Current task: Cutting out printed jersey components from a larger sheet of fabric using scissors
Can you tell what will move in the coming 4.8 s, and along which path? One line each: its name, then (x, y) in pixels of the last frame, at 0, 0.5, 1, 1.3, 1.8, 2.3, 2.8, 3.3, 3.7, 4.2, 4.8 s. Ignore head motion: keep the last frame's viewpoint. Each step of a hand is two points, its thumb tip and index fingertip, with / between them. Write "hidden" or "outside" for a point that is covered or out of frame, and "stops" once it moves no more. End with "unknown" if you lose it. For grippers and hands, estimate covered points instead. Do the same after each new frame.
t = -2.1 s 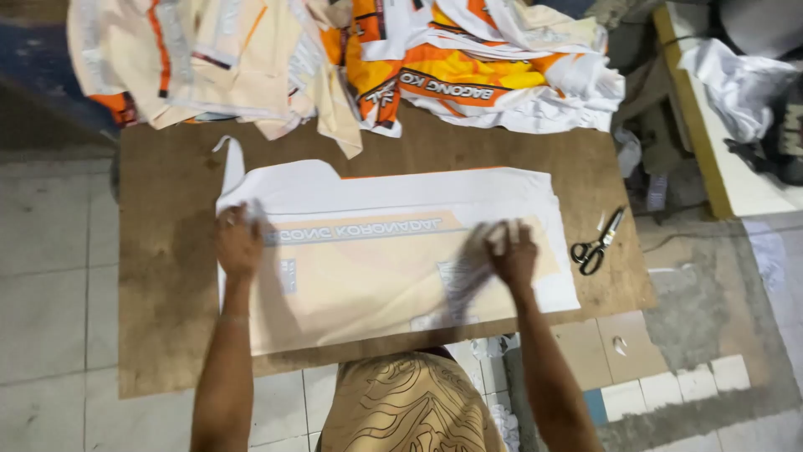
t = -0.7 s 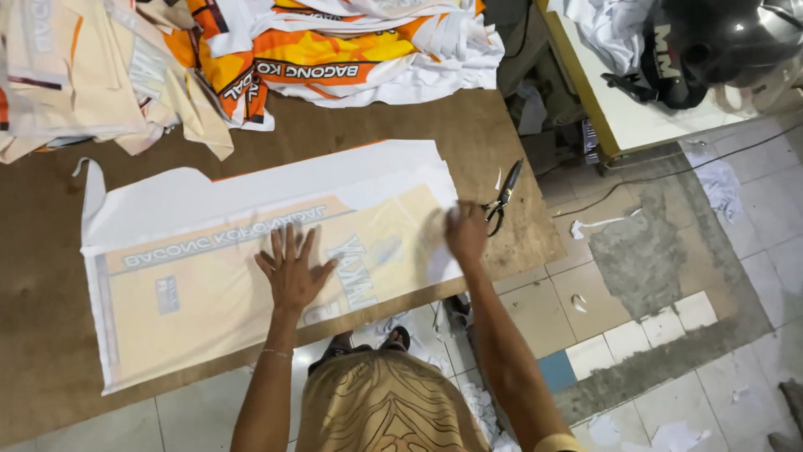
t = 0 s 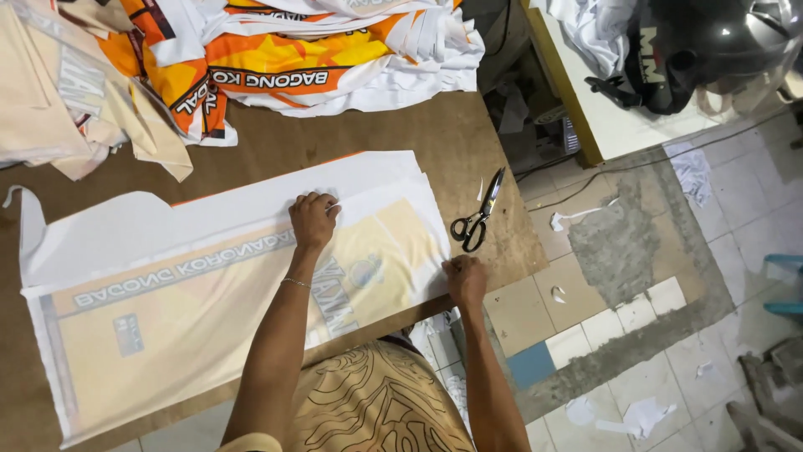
black-handled scissors: (479, 216) (479, 216) (479, 216) (479, 216) (479, 216) (479, 216) (479, 216) (488, 210) (488, 223) (491, 243) (497, 229)
folded printed jersey panel: (238, 295) (244, 294) (257, 287) stops
left hand: (339, 208)/(334, 201) (318, 203)/(317, 203) (352, 236)/(337, 209) (304, 245)/(282, 215) (62, 299)/(11, 306) (72, 305)/(39, 298) (88, 296)/(51, 299) (294, 266)/(267, 251) (439, 289)/(424, 266) (453, 270)/(440, 248) (458, 267)/(445, 253)
right hand: (440, 263)/(453, 263) (440, 262)/(460, 255) (416, 243)/(424, 232) (375, 254)/(385, 215) (376, 253)/(390, 214) (373, 251)/(386, 211) (409, 226)/(419, 204) (468, 223)/(475, 220) (470, 244)/(482, 224) (506, 261)/(501, 247) (515, 240)/(511, 229)

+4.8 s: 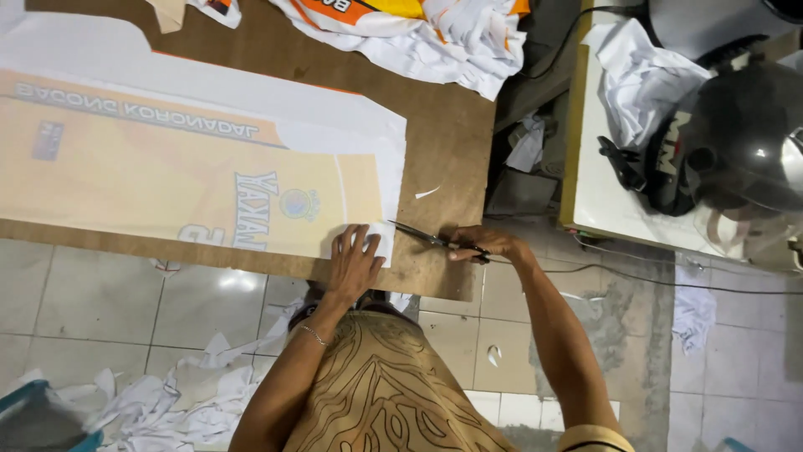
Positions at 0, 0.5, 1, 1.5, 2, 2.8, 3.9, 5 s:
black-handled scissors: (437, 240) (425, 231) (416, 222) (399, 209) (394, 198) (366, 196) (344, 194) (395, 217)
small rounded white fabric offcut: hidden hidden (358, 237) (358, 237) (358, 237) (358, 237) (358, 237) (421, 289)
left hand: (383, 258)/(377, 238) (394, 274)/(381, 249) (406, 273)/(383, 246) (409, 273)/(384, 246) (409, 267)/(385, 243) (413, 261)/(386, 242) (411, 261)/(386, 243) (402, 292)/(408, 280)
right hand: (445, 258)/(453, 249) (437, 247)/(441, 233) (427, 239)/(430, 222) (418, 223)/(417, 206) (412, 208)/(406, 193) (387, 197)/(378, 185) (373, 185)/(352, 182) (399, 244)/(406, 223)

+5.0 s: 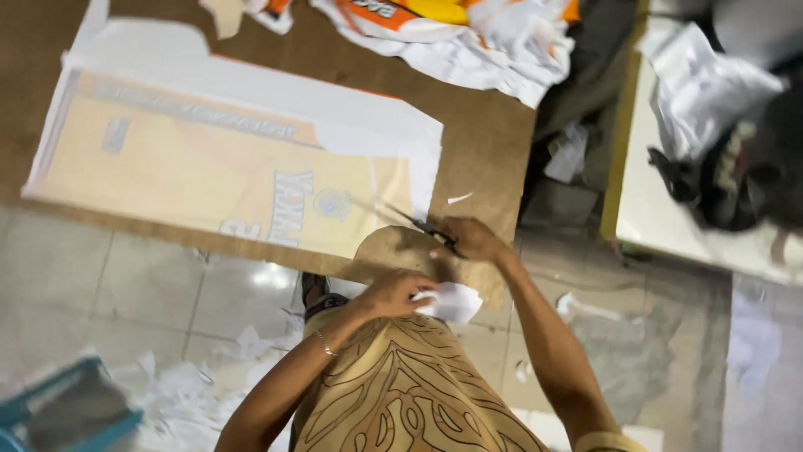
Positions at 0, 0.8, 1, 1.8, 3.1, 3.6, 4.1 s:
black-handled scissors: (427, 229) (378, 277) (379, 279) (418, 254) (418, 235) (414, 217) (413, 214)
left hand: (430, 304)/(437, 293) (365, 237)/(382, 210) (368, 234)/(387, 207) (378, 227)/(391, 199) (378, 228)/(385, 198) (378, 227)/(385, 198) (383, 216)/(387, 201)
right hand: (430, 255)/(438, 235) (380, 277)/(359, 286) (369, 278)/(361, 288) (417, 290)/(425, 276) (410, 259)/(420, 264) (421, 253)/(421, 240) (408, 234)/(417, 231)

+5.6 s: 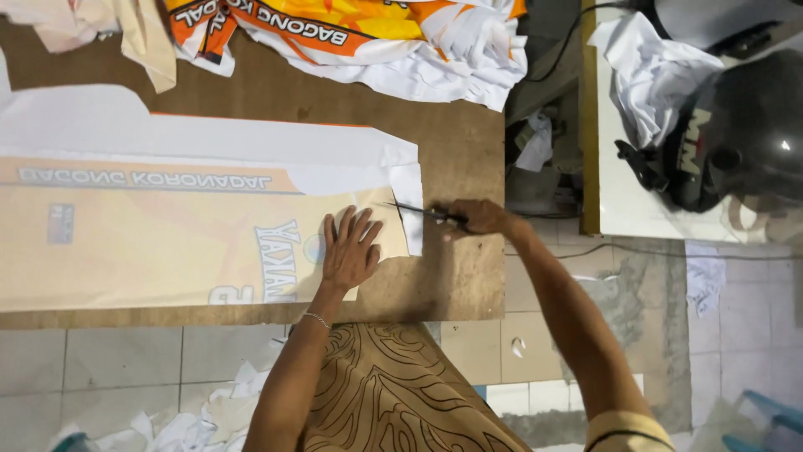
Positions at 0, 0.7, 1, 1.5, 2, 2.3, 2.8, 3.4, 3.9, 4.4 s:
black-handled scissors: (433, 213) (417, 177) (420, 178) (400, 180) (381, 190) (364, 195) (345, 208) (315, 216) (298, 215) (293, 198)
left hand: (376, 247)/(380, 224) (388, 229)/(383, 206) (388, 231)/(383, 206) (391, 237)/(379, 215) (387, 240)/(373, 220) (385, 248)/(372, 225) (296, 229)/(293, 218) (272, 233)/(274, 215) stops
right hand: (443, 232)/(447, 215) (435, 193)/(433, 176) (439, 198)/(438, 177) (424, 202)/(416, 176) (405, 213)/(402, 191) (378, 220)/(383, 194) (345, 243)/(368, 215) (304, 254)/(340, 238) (298, 245)/(308, 239) (287, 235)/(305, 229)

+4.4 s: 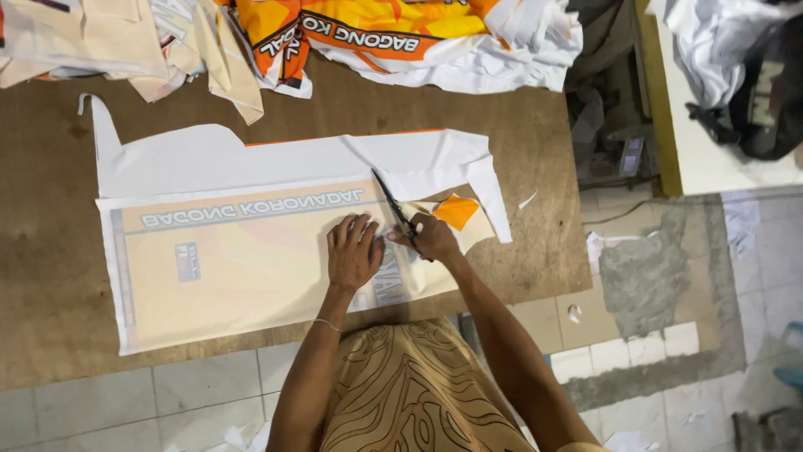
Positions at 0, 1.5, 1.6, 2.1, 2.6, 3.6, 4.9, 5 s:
black-handled scissors: (394, 205) (381, 173) (377, 175) (360, 178) (337, 180) (281, 189) (226, 196) (212, 197)
left hand: (377, 241)/(377, 224) (400, 248)/(389, 217) (400, 247)/(390, 216) (400, 247)/(389, 217) (399, 248)/(387, 216) (389, 253)/(382, 217) (229, 265)/(203, 244) (230, 265)/(203, 244)
right hand: (397, 240)/(407, 232) (405, 198)/(402, 173) (400, 199)/(399, 174) (375, 207)/(376, 178) (356, 207)/(356, 177) (296, 222)/(303, 187) (236, 228)/(251, 195) (222, 232)/(240, 198)

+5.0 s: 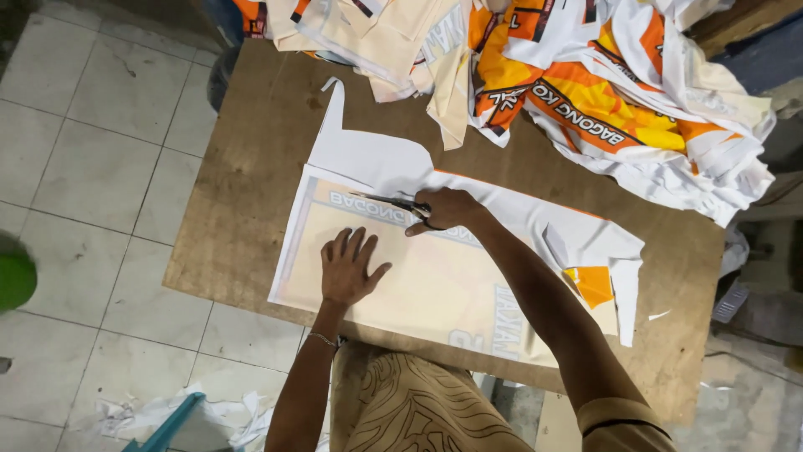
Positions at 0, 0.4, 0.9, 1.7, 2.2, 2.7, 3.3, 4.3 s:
black-handled scissors: (404, 203) (396, 202) (369, 196) (333, 185) (424, 252) (493, 303) (560, 318) (333, 361)
folded printed jersey panel: (427, 274) (427, 274) (427, 274) (427, 274) (427, 274) (427, 274) (479, 276) (469, 280)
long white fabric offcut: (467, 190) (467, 190) (467, 190) (467, 190) (515, 215) hidden hidden hidden
left hand: (390, 265)/(375, 238) (385, 269)/(371, 238) (371, 277)/(364, 247) (372, 273)/(365, 243) (428, 186)/(431, 186) (397, 314)/(403, 308) (387, 320)/(385, 292) (339, 242)/(343, 237)
right hand: (404, 237)/(419, 212) (393, 237)/(407, 204) (373, 226)/(387, 202) (334, 215)/(350, 194) (384, 292)/(428, 268) (480, 321)/(493, 312) (546, 330)/(565, 329) (317, 376)/(325, 371)

